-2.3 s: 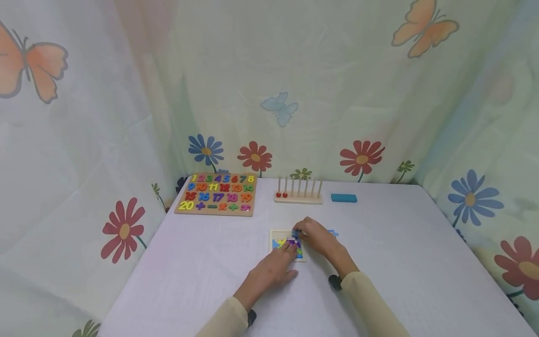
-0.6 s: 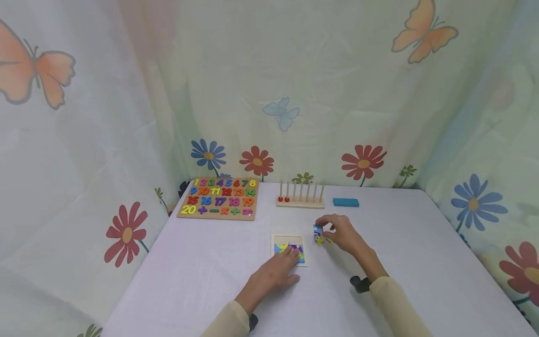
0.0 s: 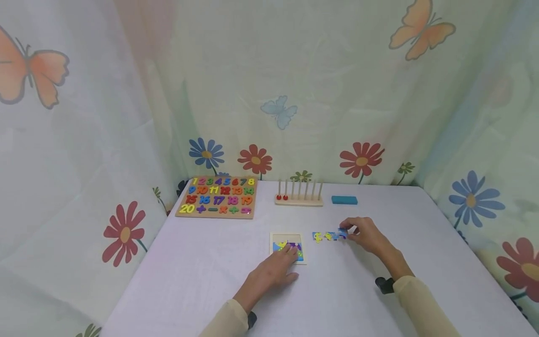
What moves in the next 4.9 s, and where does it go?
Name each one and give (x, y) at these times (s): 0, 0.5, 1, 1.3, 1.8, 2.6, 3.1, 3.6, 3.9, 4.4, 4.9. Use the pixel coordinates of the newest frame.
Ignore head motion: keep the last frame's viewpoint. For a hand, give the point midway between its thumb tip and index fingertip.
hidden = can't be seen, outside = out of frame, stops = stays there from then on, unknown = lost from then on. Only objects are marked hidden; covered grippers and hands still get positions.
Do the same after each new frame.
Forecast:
left hand: (310, 264) (310, 264) (310, 264) (310, 265) (310, 264) (308, 266) (302, 275) stops
right hand: (353, 233) (356, 237) (357, 237) (358, 237) (357, 235) (327, 225) (295, 240) (293, 244) stops

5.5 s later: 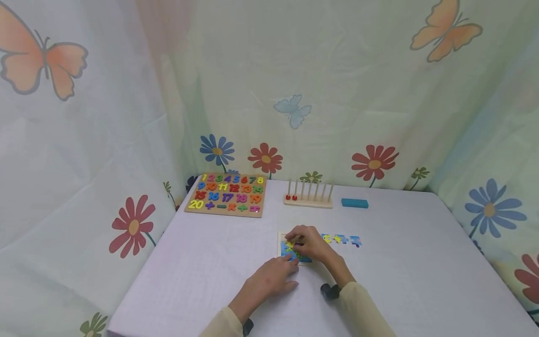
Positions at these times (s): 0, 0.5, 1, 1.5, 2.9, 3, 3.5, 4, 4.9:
blue and yellow jigsaw piece: (286, 247) (287, 247) (287, 247) (287, 247) (287, 247) (287, 247) (290, 245) (309, 242) (330, 251)
right hand: (301, 243) (302, 242) (302, 244) (302, 245) (302, 245) (301, 245) (305, 243) (323, 240) (346, 251)

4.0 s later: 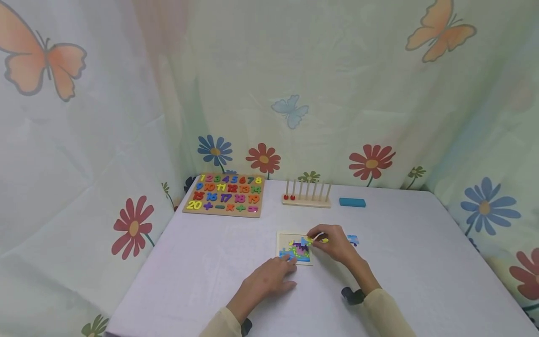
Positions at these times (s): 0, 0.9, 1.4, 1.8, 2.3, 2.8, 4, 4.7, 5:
blue and yellow jigsaw piece: (307, 242) (328, 250) (327, 251) (327, 251) (327, 251) (326, 251) hidden hidden hidden
right hand: (321, 240) (343, 250) (342, 251) (342, 250) (343, 250) (342, 248) (304, 237) stops

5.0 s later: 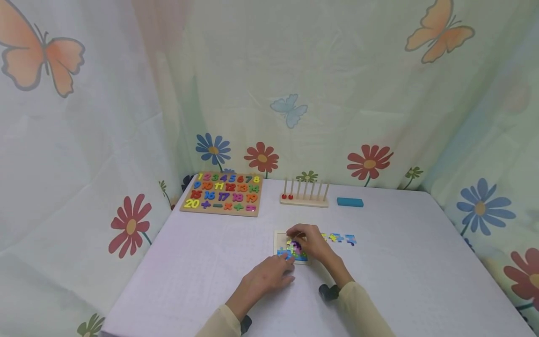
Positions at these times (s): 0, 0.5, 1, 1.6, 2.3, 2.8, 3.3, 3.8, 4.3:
yellow, green and purple jigsaw piece: (293, 245) (295, 243) (295, 243) (295, 242) (307, 237) (326, 238) (339, 244) (339, 250) (340, 251)
right hand: (302, 237) (304, 238) (304, 241) (304, 240) (318, 235) (336, 236) (349, 241) (351, 249) (351, 248)

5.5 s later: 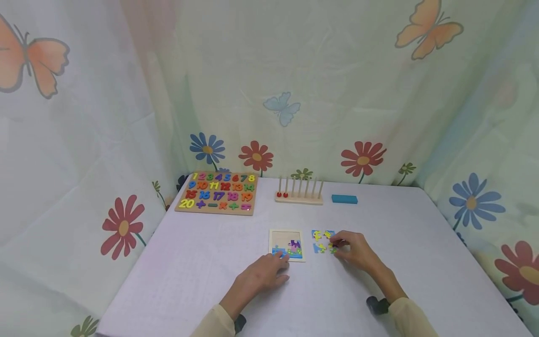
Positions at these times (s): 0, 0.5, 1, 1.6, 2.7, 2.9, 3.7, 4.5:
right hand: (344, 248) (343, 248) (329, 242) (305, 234) (303, 241) stops

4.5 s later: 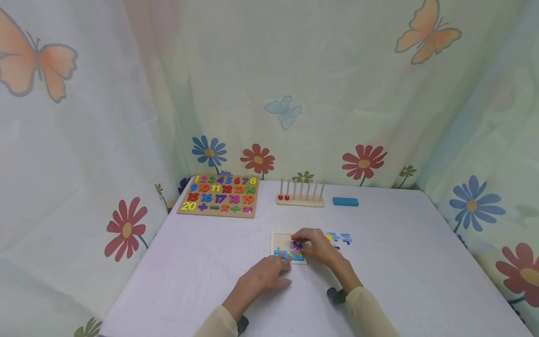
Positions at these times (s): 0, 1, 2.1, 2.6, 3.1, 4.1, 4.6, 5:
purple and pink jigsaw piece: (297, 246) (297, 246) (298, 246) (298, 246) (298, 247) (299, 246) (304, 241) (322, 241)
right hand: (306, 244) (306, 246) (308, 247) (309, 248) (310, 250) (310, 249) (316, 243) (333, 245)

